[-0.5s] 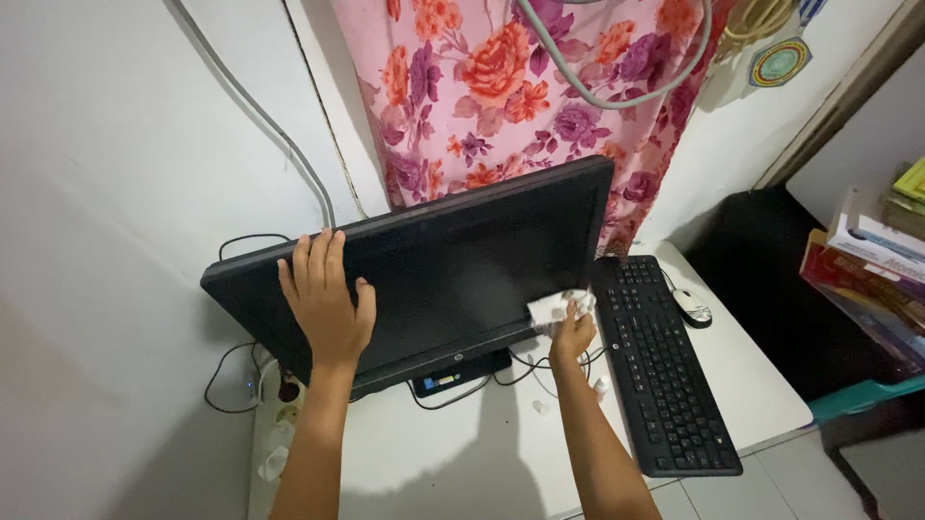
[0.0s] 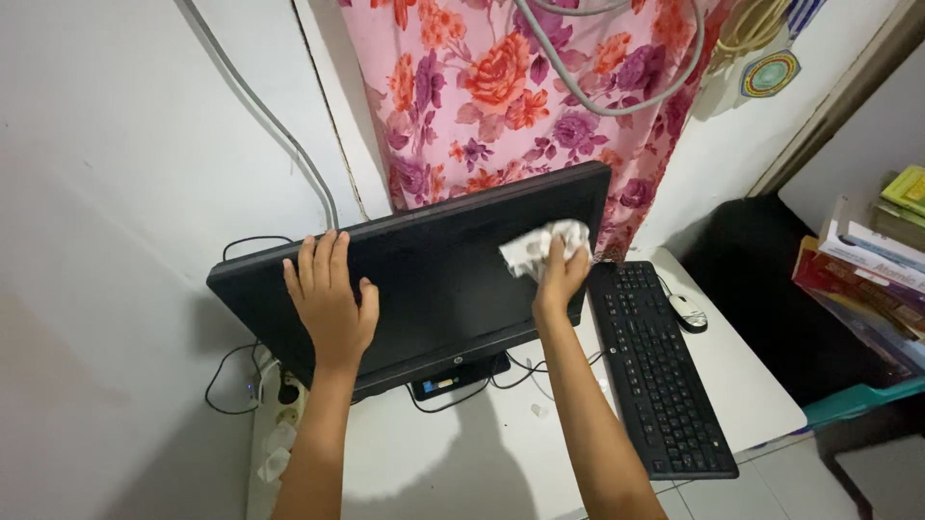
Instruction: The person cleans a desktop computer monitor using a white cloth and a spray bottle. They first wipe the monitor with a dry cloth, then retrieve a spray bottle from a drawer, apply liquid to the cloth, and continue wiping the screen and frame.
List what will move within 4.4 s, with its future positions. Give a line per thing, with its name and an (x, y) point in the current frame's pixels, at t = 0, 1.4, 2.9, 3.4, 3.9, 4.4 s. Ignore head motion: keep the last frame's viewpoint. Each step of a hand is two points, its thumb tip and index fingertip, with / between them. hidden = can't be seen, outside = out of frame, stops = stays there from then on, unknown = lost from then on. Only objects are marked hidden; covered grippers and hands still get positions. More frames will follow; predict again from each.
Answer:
white patterned cloth: (548, 247) (518, 262) (486, 252) (482, 298) (486, 327) (468, 253)
right hand: (556, 242)/(567, 246) (520, 257)/(536, 264) (487, 250)/(505, 255) (482, 297)/(496, 301) (488, 324)/(499, 329) (467, 252)/(484, 252)

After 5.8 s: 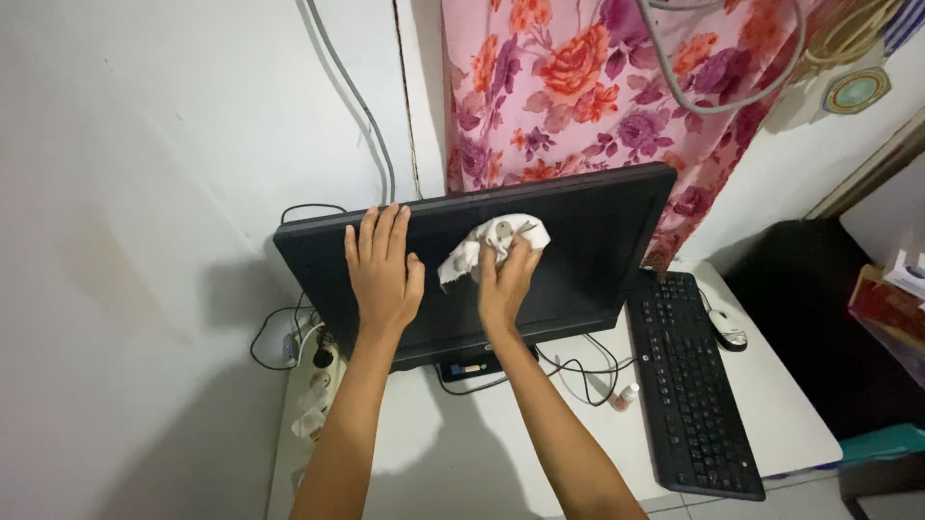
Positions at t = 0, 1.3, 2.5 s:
white patterned cloth: (496, 244) (482, 251) (441, 276)
left hand: (413, 252)/(409, 209) (414, 253)/(409, 209) (275, 275)/(268, 234)
right hand: (488, 251)/(507, 241) (475, 257)/(495, 253) (437, 281)/(457, 272)

